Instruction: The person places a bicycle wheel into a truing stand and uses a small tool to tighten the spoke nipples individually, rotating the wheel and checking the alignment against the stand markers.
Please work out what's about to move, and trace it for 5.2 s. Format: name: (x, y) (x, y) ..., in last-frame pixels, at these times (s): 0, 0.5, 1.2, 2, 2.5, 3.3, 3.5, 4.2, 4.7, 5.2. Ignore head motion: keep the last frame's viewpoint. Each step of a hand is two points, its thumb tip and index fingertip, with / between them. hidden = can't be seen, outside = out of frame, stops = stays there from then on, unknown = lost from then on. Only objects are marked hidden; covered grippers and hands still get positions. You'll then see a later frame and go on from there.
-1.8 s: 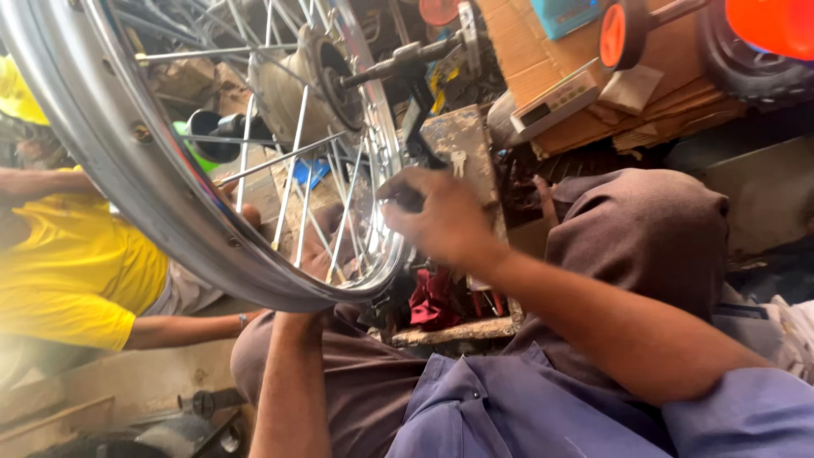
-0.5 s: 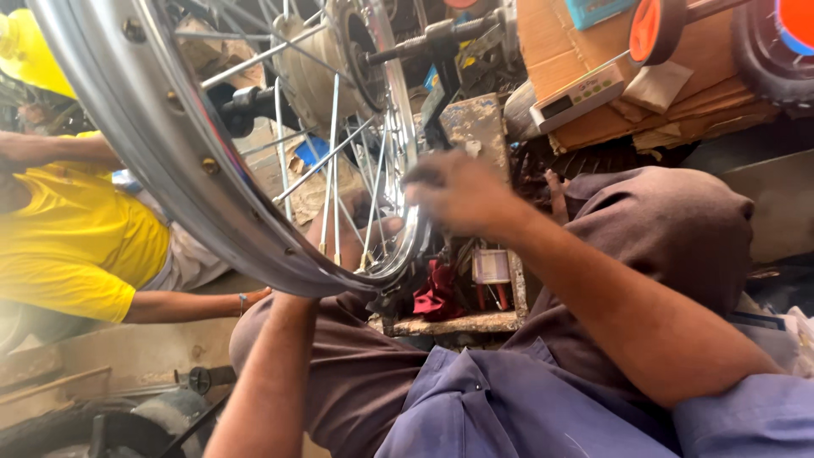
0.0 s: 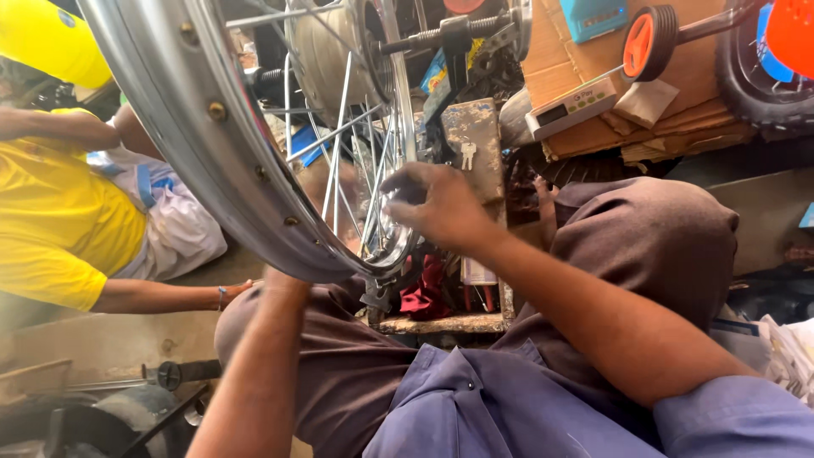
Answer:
chrome spoked wheel: (273, 134) (316, 143) (298, 143) (288, 153) (287, 150) (277, 142) (283, 133) (275, 132) (273, 144) (276, 152)
small round metal spoke wrench: (388, 201) (460, 126) hidden hidden hidden hidden hidden hidden hidden hidden
left hand: (365, 195)/(349, 196) (283, 195)/(290, 189) (318, 235)/(332, 240) (369, 294)/(387, 281) (340, 287)/(372, 261) (304, 302)/(372, 277) (296, 309)/(355, 276) (309, 304)/(360, 310) (348, 289)/(337, 281) (355, 271)/(331, 256)
right hand: (388, 208)/(386, 188) (471, 117)/(462, 104) (458, 181)/(458, 170) (463, 173)/(478, 156) (457, 184)/(470, 167) (458, 181)/(467, 165) (457, 179)/(470, 158) (461, 193)/(478, 179) (459, 200)/(472, 181) (461, 204)/(477, 186)

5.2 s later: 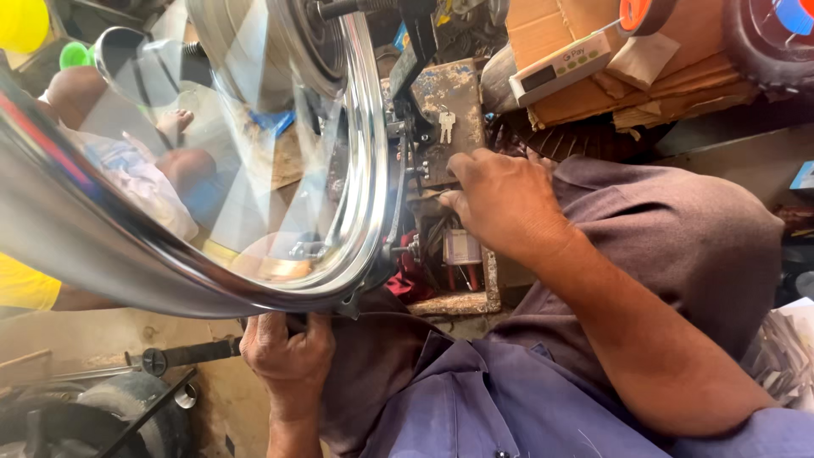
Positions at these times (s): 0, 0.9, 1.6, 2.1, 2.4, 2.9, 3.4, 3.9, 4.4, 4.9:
chrome spoked wheel: (216, 153) (222, 150) (228, 148) (227, 149) (228, 147) (230, 148) (227, 147) (227, 145) (235, 147) (228, 150)
small round metal spoke wrench: hidden hidden (438, 177) (453, 142) (456, 141) (455, 138) (454, 138) (457, 136) (462, 134) (449, 140)
left hand: (323, 286)/(294, 271) (323, 284)/(298, 272) (311, 277)/(305, 257) (311, 281)/(305, 260) (310, 282)/(307, 261) (207, 343)/(157, 290) (212, 301)/(193, 271) (324, 281)/(319, 251) (325, 269)/(324, 247) (219, 302)/(203, 282)
right hand: (444, 201)/(462, 180) (443, 205)/(464, 188) (427, 185)/(439, 164) (449, 142)/(445, 118) (446, 142)/(441, 121) (461, 136)/(438, 114) (464, 129)/(439, 106) (469, 128)/(440, 104) (474, 126)/(445, 102) (459, 131)/(437, 106)

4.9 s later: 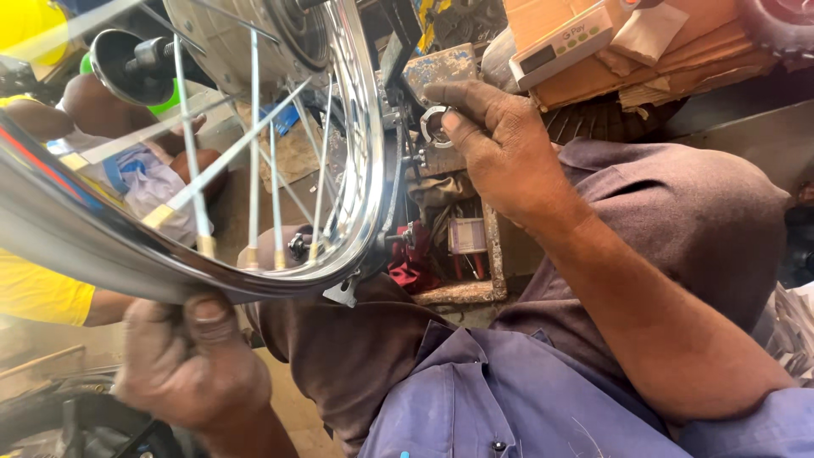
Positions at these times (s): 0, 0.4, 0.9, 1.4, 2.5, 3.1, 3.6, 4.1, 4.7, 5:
chrome spoked wheel: (210, 146) (212, 139) (206, 136) (209, 139) (212, 139) (211, 136) (208, 129) (196, 128) (180, 133) (179, 133)
small round metal spoke wrench: (438, 126) (425, 147) (409, 127) (410, 116) (401, 144) (397, 147) (394, 148) (367, 192) (337, 217) (336, 222)
left hand: (205, 297)/(195, 277) (279, 197)/(304, 183) (249, 181)/(281, 160) (280, 206)/(299, 202) (327, 203)/(345, 198) (212, 180)/(243, 164) (292, 205)/(322, 205) (304, 204)/(316, 181) (313, 206)/(318, 187) (323, 205)/(320, 177)
right hand: (447, 116)/(425, 92) (432, 134)/(420, 116) (414, 120)/(406, 100) (419, 111)/(409, 89) (409, 149)/(400, 120) (406, 152)/(399, 122) (405, 152)/(395, 127) (374, 198)/(358, 167) (352, 220)/(341, 196) (349, 210)/(327, 182)

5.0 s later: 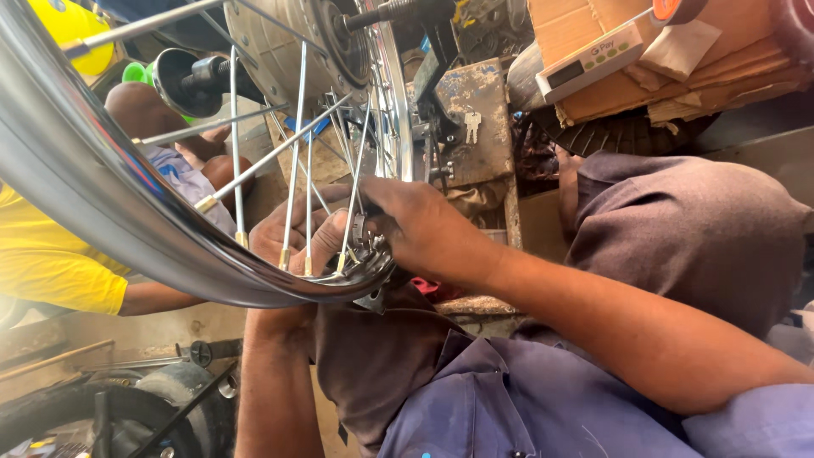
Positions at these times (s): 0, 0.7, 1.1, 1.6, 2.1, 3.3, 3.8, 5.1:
chrome spoked wheel: (223, 146) (205, 152) (204, 154) (218, 173) (219, 179) (222, 169) (211, 157) (210, 171)
small round metal spoke wrench: (360, 232) (370, 218) (369, 217) (370, 224) (364, 202) (369, 213) (361, 226) (361, 210)
left hand: (350, 216)/(346, 188) (352, 217)/(347, 181) (345, 216)/(339, 181) (352, 218)/(353, 195) (345, 226)/(339, 188) (340, 204)/(345, 185) (339, 193)/(346, 188) (333, 196)/(351, 185)
right hand: (373, 221)/(353, 194) (351, 217)/(353, 192) (373, 221)/(371, 194) (375, 235)/(371, 204) (371, 206)/(367, 184) (371, 213)/(371, 192) (360, 233)/(348, 201) (364, 207)/(360, 198)

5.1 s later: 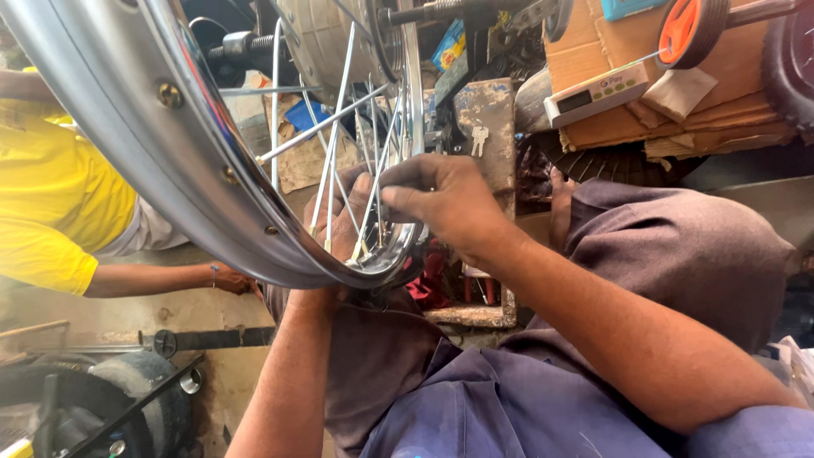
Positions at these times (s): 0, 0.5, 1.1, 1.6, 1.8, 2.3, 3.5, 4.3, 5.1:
small round metal spoke wrench: (384, 197) (386, 198) (407, 153) (394, 180) (393, 198) (386, 180) (388, 190) (392, 176) (378, 201)
left hand: (362, 179)/(375, 172) (377, 181)/(388, 183) (385, 205)/(381, 197) (387, 184)/(382, 177) (369, 170)/(365, 169) (361, 180)/(373, 173) (371, 178)/(385, 174) (397, 185)/(377, 181) (349, 172)/(362, 176)
right hand: (388, 194)/(383, 185) (394, 199)/(386, 183) (408, 152)/(405, 137) (399, 178)/(401, 171) (398, 206)/(394, 173) (387, 187)/(389, 169) (382, 190)/(385, 174) (406, 168)/(392, 165) (382, 203)/(381, 181)

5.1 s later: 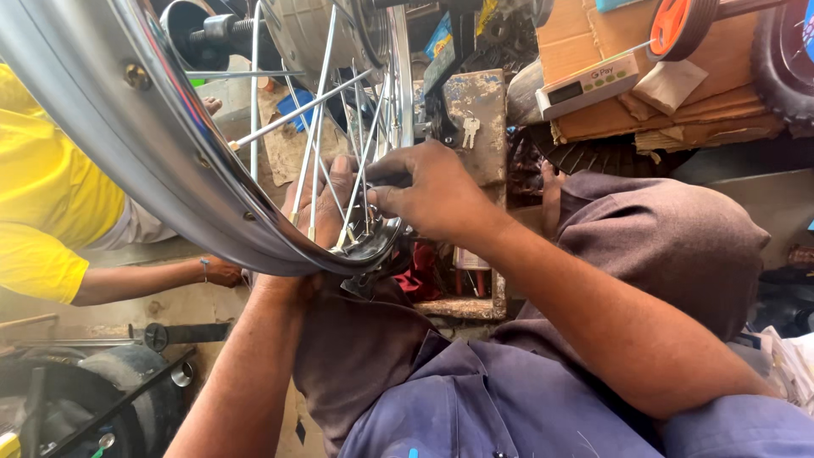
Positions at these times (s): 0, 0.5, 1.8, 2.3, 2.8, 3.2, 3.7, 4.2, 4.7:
small round metal spoke wrench: (368, 195) (371, 186) (402, 170) (390, 190) (389, 182) stops
left hand: (338, 165)/(351, 169) (367, 175)/(373, 177) (354, 173)/(363, 167) (372, 181)/(354, 166) (375, 183)/(360, 166) (367, 177)/(358, 174) stops
right hand: (372, 196)/(371, 175) (373, 181)/(362, 178) (406, 178)/(406, 153) (393, 188)/(390, 176) (392, 174)/(375, 162) (398, 188)/(401, 168) (396, 182)/(394, 162) (395, 188)/(394, 174) (398, 183)/(397, 164)

